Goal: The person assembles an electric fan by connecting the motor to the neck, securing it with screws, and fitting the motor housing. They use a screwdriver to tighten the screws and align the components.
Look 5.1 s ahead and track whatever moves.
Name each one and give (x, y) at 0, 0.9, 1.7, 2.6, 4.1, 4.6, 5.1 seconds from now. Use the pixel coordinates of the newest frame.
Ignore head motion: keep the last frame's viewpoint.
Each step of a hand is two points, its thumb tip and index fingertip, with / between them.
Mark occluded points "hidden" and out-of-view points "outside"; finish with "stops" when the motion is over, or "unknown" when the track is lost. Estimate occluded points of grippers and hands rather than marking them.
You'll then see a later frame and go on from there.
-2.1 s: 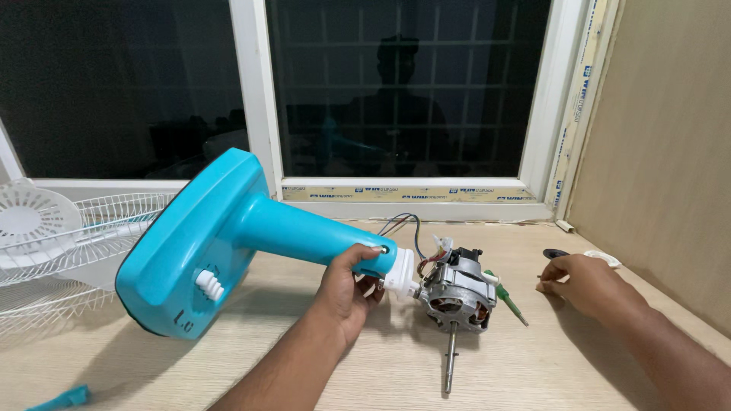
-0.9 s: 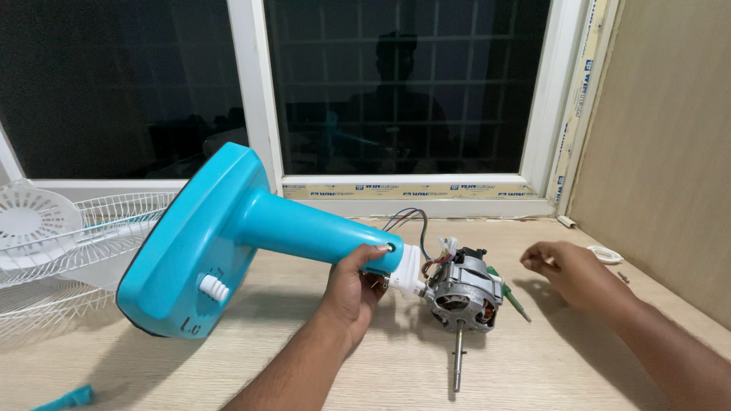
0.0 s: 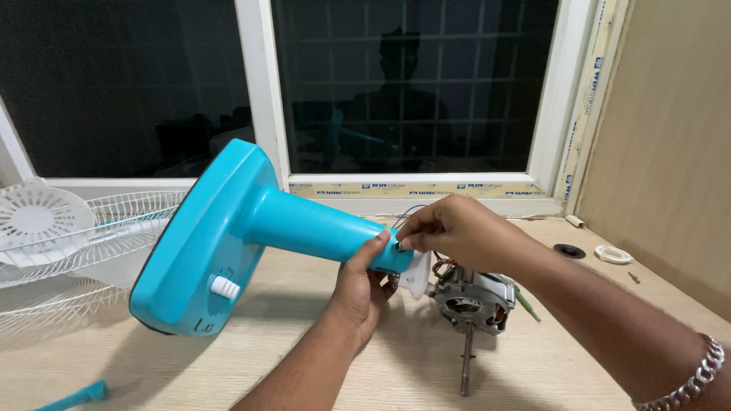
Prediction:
metal fan motor: (474, 299) (470, 304) (471, 312) (467, 312) (471, 310) stops
right hand: (403, 247)/(400, 240) (401, 245)/(396, 239) (415, 265)/(405, 247) (402, 256)/(411, 250) (398, 256)/(398, 238) (392, 248)/(405, 239) (395, 252)/(392, 236)

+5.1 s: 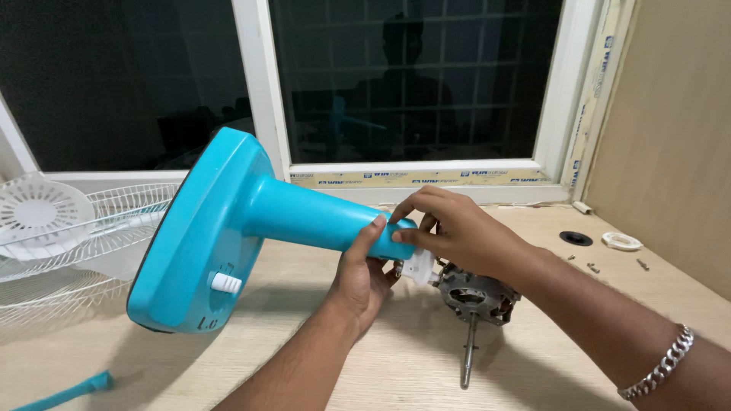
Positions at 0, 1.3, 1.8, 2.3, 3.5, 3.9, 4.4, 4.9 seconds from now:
turquoise fan base with neck: (244, 220) (248, 213) (247, 218) (255, 225) (281, 234) (278, 229) (281, 225) (288, 218)
metal fan motor: (476, 296) (480, 289) (469, 278) (464, 268) (490, 260) (484, 270) (484, 275) (486, 283)
green screwdriver: hidden (536, 291) (536, 291) (536, 291) (536, 291) (516, 259) (492, 221) (469, 187)
left hand: (378, 222)/(387, 220) (376, 222)/(377, 232) (372, 221)/(371, 232) (358, 221)/(361, 229) (387, 218)/(374, 228) (376, 224)/(380, 234) (378, 223)/(386, 231) (381, 225)/(387, 242)
right hand: (398, 241)/(395, 225) (446, 294)/(428, 247) (479, 346)/(465, 337) (479, 287)/(467, 274) (489, 199)/(478, 209) (506, 223)/(494, 229) (517, 260)/(519, 256) (477, 179)/(467, 184)

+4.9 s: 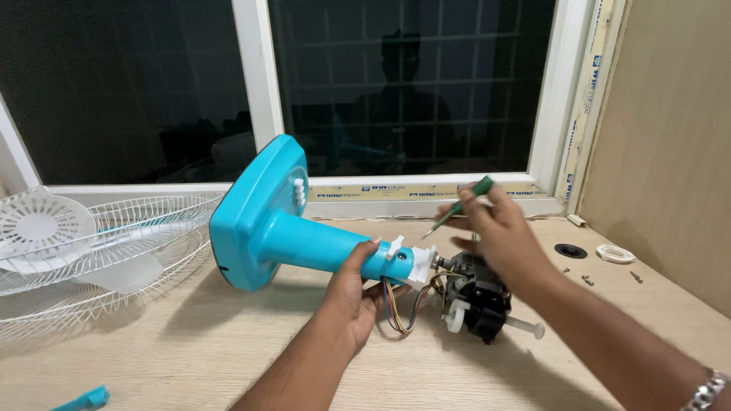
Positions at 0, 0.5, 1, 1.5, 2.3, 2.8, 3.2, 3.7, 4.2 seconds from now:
metal fan motor: (477, 297) (479, 310) (479, 313) (478, 317) stops
green screwdriver: (459, 204) (433, 226) (419, 230) (424, 241) (425, 247) (429, 249) (432, 246) (426, 246) (428, 240)
right hand: (467, 196)/(459, 201) (431, 228)/(433, 222) (433, 222)/(419, 204) (424, 251)/(412, 216) (429, 253)/(417, 215) (434, 243)/(421, 210) (434, 244)/(423, 203) (434, 243)/(420, 211) (429, 241)/(430, 221)

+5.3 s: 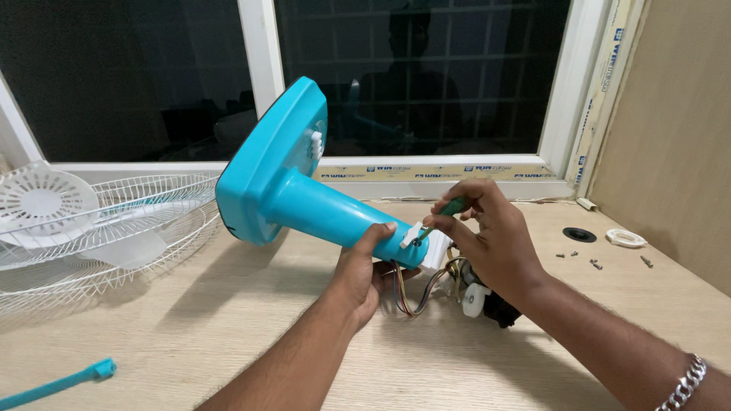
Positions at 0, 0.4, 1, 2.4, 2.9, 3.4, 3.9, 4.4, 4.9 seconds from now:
metal fan motor: (489, 298) (491, 302) (490, 300) (489, 297) (491, 297) (491, 296) (496, 279) (497, 278) (496, 286)
green screwdriver: (442, 216) (436, 219) (443, 220) (444, 218) (436, 222) (444, 218) (506, 167) (527, 246) (535, 268)
right hand: (435, 222)/(447, 197) (444, 224)/(429, 180) (435, 229)/(448, 205) (435, 228)/(448, 202) (443, 222)/(433, 201) (440, 224)/(450, 203) (501, 173)/(522, 160) (531, 253)/(530, 254) (445, 239)/(436, 208)

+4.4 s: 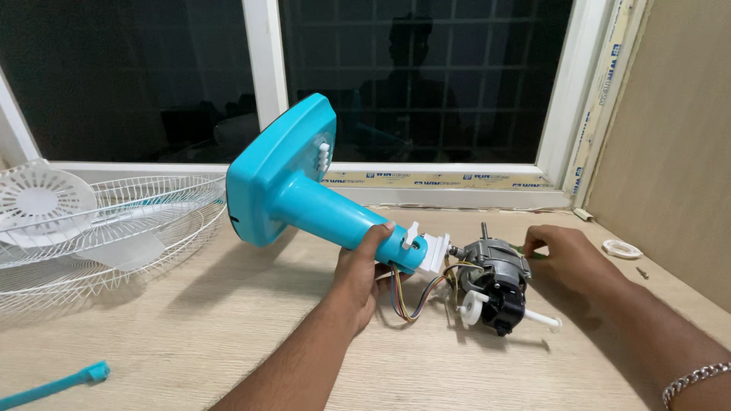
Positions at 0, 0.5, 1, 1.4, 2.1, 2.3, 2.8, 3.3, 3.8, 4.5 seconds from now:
turquoise fan base with neck: (300, 196) (297, 197) (296, 197) (296, 196) (295, 192) (295, 190) (294, 189) (295, 190) (301, 207) (298, 217)
metal fan motor: (493, 283) (493, 292) (493, 296) (492, 290) (493, 290) (496, 298) (495, 294) (495, 281) (490, 281) (483, 277)
green screwdriver: (523, 251) (531, 272) stops
right hand: (526, 259)/(526, 259) (443, 244)/(433, 213) (401, 232)/(409, 218) (408, 248)/(426, 234) (410, 259)/(413, 233) (397, 232)/(403, 226) (403, 242)/(434, 243) (475, 163)/(479, 195) (494, 226)/(483, 257) (490, 230)/(479, 229)

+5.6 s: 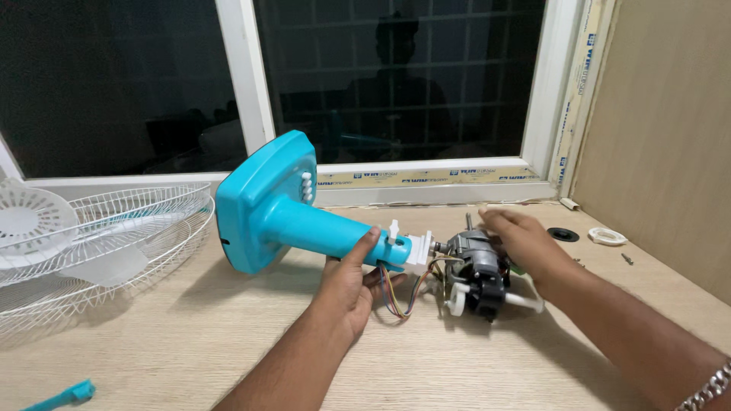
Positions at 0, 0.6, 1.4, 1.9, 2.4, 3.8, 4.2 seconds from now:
metal fan motor: (476, 272) (478, 252) (484, 251) (486, 256) (477, 267) stops
left hand: (377, 231)/(362, 232) (377, 231)/(358, 232) (379, 231)/(356, 235) (380, 227)/(357, 230) (382, 237)/(373, 241) (387, 237)/(412, 260) (390, 238)/(410, 255)
right hand: (482, 211)/(481, 217) (401, 327)/(408, 280) (405, 297)/(405, 262) (400, 274)/(395, 263) (481, 192)/(486, 210) (489, 216)/(481, 253) (476, 222)/(469, 256)

